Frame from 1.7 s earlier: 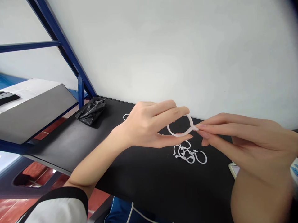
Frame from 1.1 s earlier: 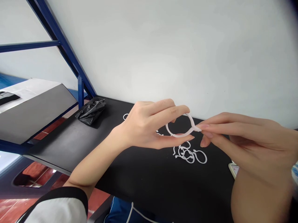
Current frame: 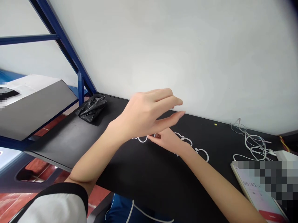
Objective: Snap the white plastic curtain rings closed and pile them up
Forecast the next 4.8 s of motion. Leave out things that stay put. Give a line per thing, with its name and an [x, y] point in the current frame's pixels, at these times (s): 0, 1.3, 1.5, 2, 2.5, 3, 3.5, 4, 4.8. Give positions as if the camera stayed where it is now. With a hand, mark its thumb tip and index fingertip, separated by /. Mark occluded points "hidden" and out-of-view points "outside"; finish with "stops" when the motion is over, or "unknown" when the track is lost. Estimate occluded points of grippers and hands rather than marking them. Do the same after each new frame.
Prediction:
white plastic curtain ring: hidden [190, 119] [194, 123] [182, 117] [176, 126] [177, 131] [181, 127] [184, 128] [175, 133]
left hand: [180, 109]/[177, 108] [197, 132]/[184, 120] [200, 136]/[180, 125] [190, 124]/[171, 127] [182, 124]/[168, 132] [182, 129]/[170, 137] [186, 134]/[187, 123] [197, 141]/[186, 124] [185, 133]/[172, 131]
right hand: [150, 136]/[152, 139] [192, 113]/[189, 113] [201, 115]/[194, 114] [197, 129]/[197, 119] [196, 132]/[198, 127] [195, 130]/[195, 119] [195, 132]/[202, 133] [201, 134]/[206, 135] [236, 125]/[219, 139]

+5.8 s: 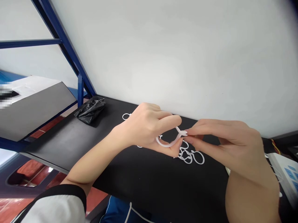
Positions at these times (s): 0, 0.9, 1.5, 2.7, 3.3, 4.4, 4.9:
left hand: [177, 135]/[167, 133] [179, 140]/[167, 136] [178, 140]/[167, 137] [179, 141]/[167, 137] [180, 142]/[168, 137] [181, 145]/[170, 137] [182, 144]/[171, 137]
right hand: [187, 139]/[186, 138] [191, 139]/[190, 141] [192, 139]/[193, 143] [195, 139]/[192, 148] [195, 139]/[193, 147] [194, 138]/[195, 142] [193, 138]/[195, 143]

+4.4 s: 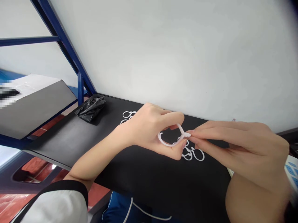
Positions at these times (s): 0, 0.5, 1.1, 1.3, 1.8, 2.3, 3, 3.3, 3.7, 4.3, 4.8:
white plastic curtain ring: [171, 134] [172, 135] [173, 135] [173, 135] [173, 131] [158, 122] hidden hidden hidden hidden hidden
left hand: [181, 141]/[171, 134] [182, 141]/[172, 134] [183, 141]/[173, 135] [184, 141]/[174, 135] [190, 154]/[175, 127] [180, 123]/[165, 116] [171, 115]/[167, 120] [175, 121]/[168, 125] [185, 137]/[174, 140] [205, 185]/[198, 151] [206, 193]/[202, 149]
right hand: [195, 134]/[195, 139] [193, 135]/[195, 139] [191, 135]/[194, 138] [191, 135]/[193, 139] [190, 135]/[190, 136] [167, 125]/[167, 131] [164, 130]/[164, 129] [179, 134]/[179, 132] [178, 138]/[179, 137] [183, 148]/[196, 151] [177, 145]/[192, 150]

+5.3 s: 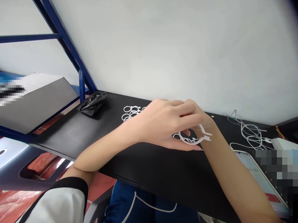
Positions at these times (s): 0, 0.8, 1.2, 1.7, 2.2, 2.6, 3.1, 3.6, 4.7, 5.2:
white plastic curtain ring: [192, 133] [187, 121] [184, 120] [181, 123] [180, 121] [180, 119] [180, 120] [183, 122] [181, 119] [181, 119]
left hand: [202, 144]/[198, 125] [198, 131]/[187, 119] [192, 124]/[188, 116] [196, 130]/[184, 119] [192, 124]/[184, 116] [190, 122]/[183, 114] [191, 122]/[184, 115] [202, 145]/[186, 114] [192, 119]/[182, 116] [192, 118]/[182, 116]
right hand: [170, 116]/[171, 119] [195, 137]/[187, 134] [200, 142]/[195, 139] [197, 136]/[195, 127] [196, 132]/[197, 126] [197, 129]/[196, 126] [193, 128]/[195, 126] [198, 127]/[204, 125] [203, 125]/[214, 121] [202, 123]/[212, 121]

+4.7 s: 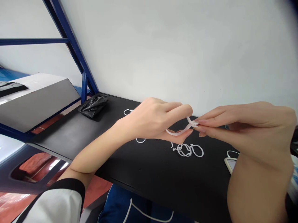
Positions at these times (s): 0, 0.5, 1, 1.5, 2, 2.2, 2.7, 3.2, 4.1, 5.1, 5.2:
white plastic curtain ring: [178, 125] [178, 124] [178, 125] [178, 125] [179, 126] [179, 126] [179, 126] [181, 126] [163, 115] hidden hidden
white plastic curtain ring: hidden hidden hidden hidden hidden hidden hidden hidden [190, 154] [183, 152] [182, 156]
left hand: [189, 125]/[180, 121] [188, 124]/[180, 121] [189, 125]/[181, 122] [189, 127]/[180, 122] [193, 132]/[182, 123] [195, 135]/[182, 122] [191, 129]/[182, 123] [195, 129]/[181, 121] [183, 114]/[179, 104] [177, 117]/[171, 118] [177, 117]/[172, 118]
right hand: [199, 130]/[207, 127] [198, 129]/[206, 127] [197, 129]/[205, 126] [197, 130]/[202, 128] [196, 130]/[202, 127] [196, 130]/[203, 127] [196, 129]/[200, 126] [197, 129]/[201, 125] [171, 118]/[171, 119] [172, 141]/[173, 139] [174, 138]/[175, 138]

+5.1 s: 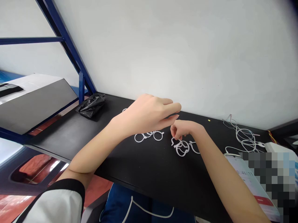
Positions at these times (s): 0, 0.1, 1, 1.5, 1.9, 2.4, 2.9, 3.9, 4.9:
white plastic curtain ring: [182, 149] [181, 152] [178, 154] stops
white plastic curtain ring: hidden hidden [184, 131] [183, 128] [183, 130] [181, 135] stops
white plastic curtain ring: hidden hidden [186, 130] [192, 133] [194, 131] [195, 130] [194, 126] [193, 130] [187, 115]
left hand: [175, 114]/[169, 115] [175, 114]/[170, 115] [177, 115]/[170, 115] [177, 114]/[171, 115] [177, 115]/[170, 116] [178, 116]/[171, 116] [179, 116]/[170, 116] [191, 124]/[183, 125] [190, 115]/[186, 112]
right hand: [171, 138]/[172, 137] [173, 136]/[174, 135] [184, 128]/[183, 127] [180, 127]/[184, 128] [180, 128]/[183, 128] [180, 130]/[182, 129] [178, 126]/[180, 124] [194, 93]/[199, 111] [190, 118]/[195, 111]

